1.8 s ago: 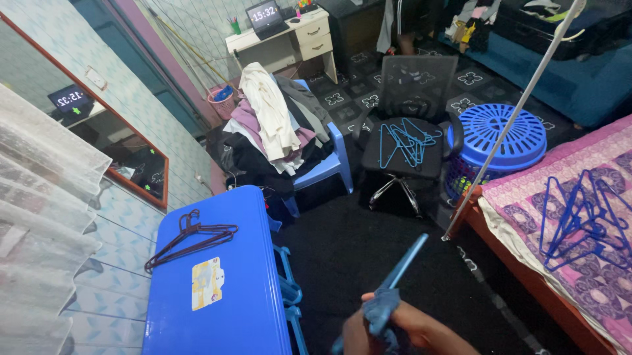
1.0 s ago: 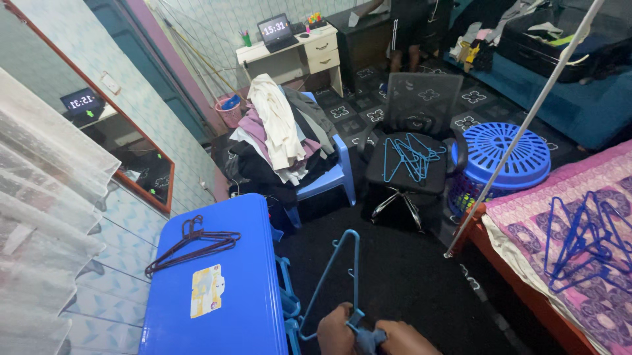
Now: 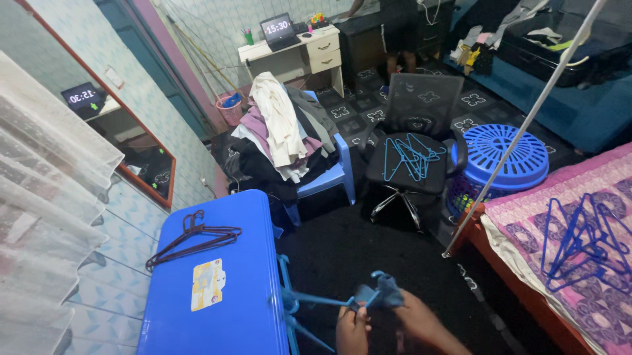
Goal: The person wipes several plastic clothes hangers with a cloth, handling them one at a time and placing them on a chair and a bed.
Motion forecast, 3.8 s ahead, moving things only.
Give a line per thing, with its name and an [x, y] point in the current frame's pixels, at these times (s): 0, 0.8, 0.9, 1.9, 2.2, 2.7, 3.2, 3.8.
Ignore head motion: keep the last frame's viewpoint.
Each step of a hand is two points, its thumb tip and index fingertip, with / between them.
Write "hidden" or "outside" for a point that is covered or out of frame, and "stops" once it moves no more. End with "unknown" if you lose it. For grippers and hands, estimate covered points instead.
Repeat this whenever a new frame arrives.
light blue plastic hanger: [336, 311] [335, 314] [333, 318] outside outside [245, 311] [293, 245] [352, 209]
blue cloth: [380, 294] [368, 326] [362, 330] [346, 334] [300, 326] [234, 322] [234, 322] hidden
left hand: [362, 311]/[366, 309] [351, 304]/[363, 298] [344, 306]/[359, 301] outside/[239, 347] outside [256, 284]/[261, 281] [325, 270]/[316, 258] [356, 255]/[357, 250]
right hand: [391, 299]/[385, 294] [363, 313]/[356, 318] [362, 325]/[357, 321] [359, 330]/[354, 326] [312, 332]/[303, 320] [313, 342]/[312, 351] [329, 293]/[324, 294] [368, 267]/[365, 269]

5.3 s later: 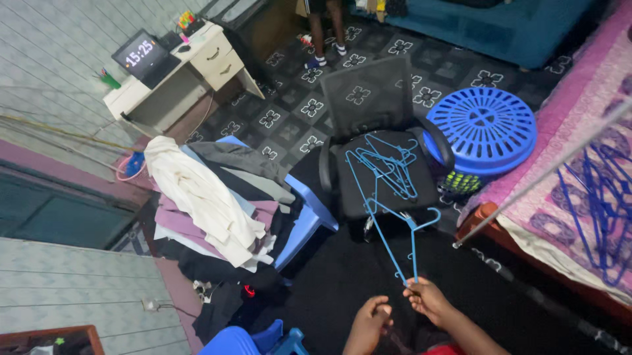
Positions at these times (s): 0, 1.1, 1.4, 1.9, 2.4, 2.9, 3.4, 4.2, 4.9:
light blue plastic hanger: [397, 237] [365, 178] [365, 178] [365, 178] hidden hidden hidden hidden hidden
dark blue plastic hanger: hidden hidden hidden hidden [628, 194] [628, 194] [628, 194] outside [619, 349]
left hand: [388, 310]/[387, 300] [345, 258]/[343, 255] [356, 264]/[357, 261] [394, 284]/[392, 276] [447, 286]/[447, 279] [541, 295]/[538, 292] [581, 287]/[569, 288] [596, 295]/[583, 298] outside
right hand: [409, 284]/[407, 285] [379, 214]/[381, 211] [403, 235]/[400, 236] [445, 277]/[440, 276] [516, 290]/[507, 284] [594, 292]/[582, 289] outside outside [556, 337]/[541, 343]

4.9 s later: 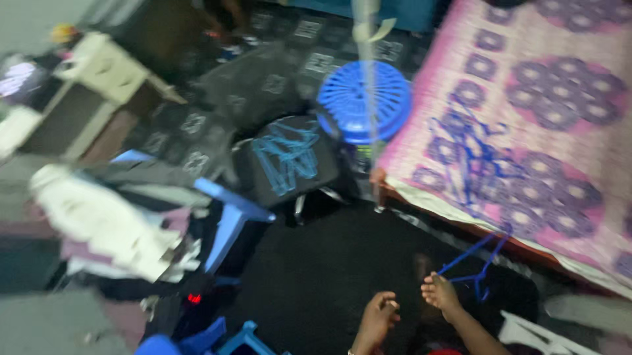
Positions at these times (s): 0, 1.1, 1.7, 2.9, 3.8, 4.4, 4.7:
dark blue plastic hanger: [478, 260] outside outside outside [346, 317] outside outside
left hand: [393, 305]/[394, 296] outside outside outside outside outside outside
right hand: [429, 265]/[421, 272] outside outside outside outside outside outside

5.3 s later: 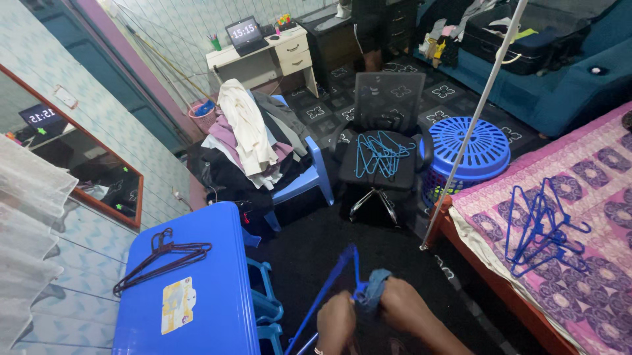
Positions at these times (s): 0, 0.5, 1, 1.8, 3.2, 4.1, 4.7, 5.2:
blue cloth: [373, 290] [397, 262] [372, 282] [392, 274] [369, 299] [391, 292] [381, 287] [399, 260]
dark blue plastic hanger: [334, 291] [316, 257] [356, 291] [347, 300] [330, 280] [327, 313] [334, 320] [379, 304]
left hand: [354, 303]/[349, 307] [337, 282]/[341, 276] [359, 283]/[349, 295] [370, 295]/[370, 286] [311, 279]/[317, 289] [360, 302]/[357, 304] [348, 306]/[345, 307] [361, 307]/[362, 318]
right hand: [380, 310]/[373, 303] [405, 267]/[408, 255] [380, 286]/[373, 274] [399, 278]/[387, 270] [372, 295]/[370, 291] [401, 288]/[399, 284] [399, 296]/[388, 283] [404, 258]/[398, 254]

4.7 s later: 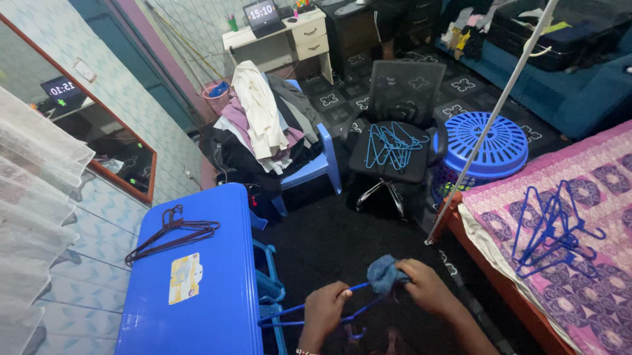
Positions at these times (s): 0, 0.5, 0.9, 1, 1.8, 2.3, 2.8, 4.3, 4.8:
blue cloth: [385, 275] [405, 251] [361, 284] [361, 287] [376, 314] [386, 300] [389, 294] [404, 287] [408, 294]
dark blue plastic hanger: [336, 304] [381, 293] [345, 261] [344, 262] [358, 267] [356, 258] [362, 263] [347, 285] [335, 277]
left hand: [350, 291]/[347, 292] [362, 293]/[363, 305] [328, 266]/[333, 273] [324, 265]/[330, 272] [339, 264]/[347, 275] [341, 257]/[349, 265] [362, 260]/[371, 263] [375, 279]/[378, 280] [343, 257]/[350, 260]
right hand: [402, 286]/[392, 272] [410, 249]/[405, 245] [373, 299]/[367, 293] [374, 300]/[367, 295] [377, 304]/[367, 308] [377, 301]/[367, 299] [381, 299]/[373, 293] [387, 292]/[382, 289] [393, 291]/[385, 291]

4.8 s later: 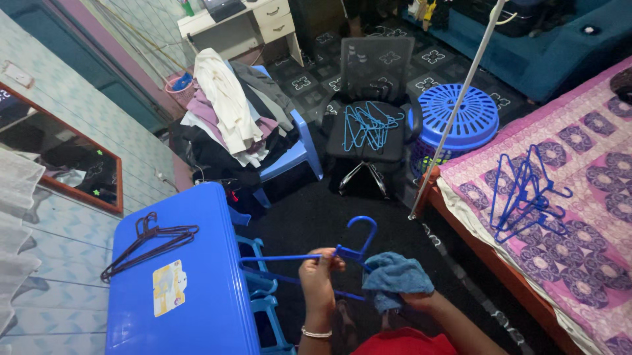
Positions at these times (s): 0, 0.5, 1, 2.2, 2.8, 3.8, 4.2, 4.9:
blue cloth: [395, 279] [406, 267] [396, 273] [380, 286] [388, 278] [391, 255] [415, 253] [367, 241]
dark blue plastic hanger: [321, 271] [335, 282] [328, 284] [319, 277] [318, 281] [358, 271] [366, 273] [329, 307]
left hand: [327, 251]/[334, 253] [353, 269]/[354, 274] [350, 278]/[352, 282] [322, 261]/[328, 263] [307, 264]/[306, 261] [351, 268]/[354, 276] [357, 268]/[360, 278] [323, 315]/[324, 312]
right hand: [380, 278]/[372, 278] [396, 265]/[389, 260] [375, 281]/[377, 278] [366, 295]/[362, 294] [370, 286]/[371, 282] [382, 245]/[378, 245] [408, 240]/[402, 241] [358, 254]/[357, 256]

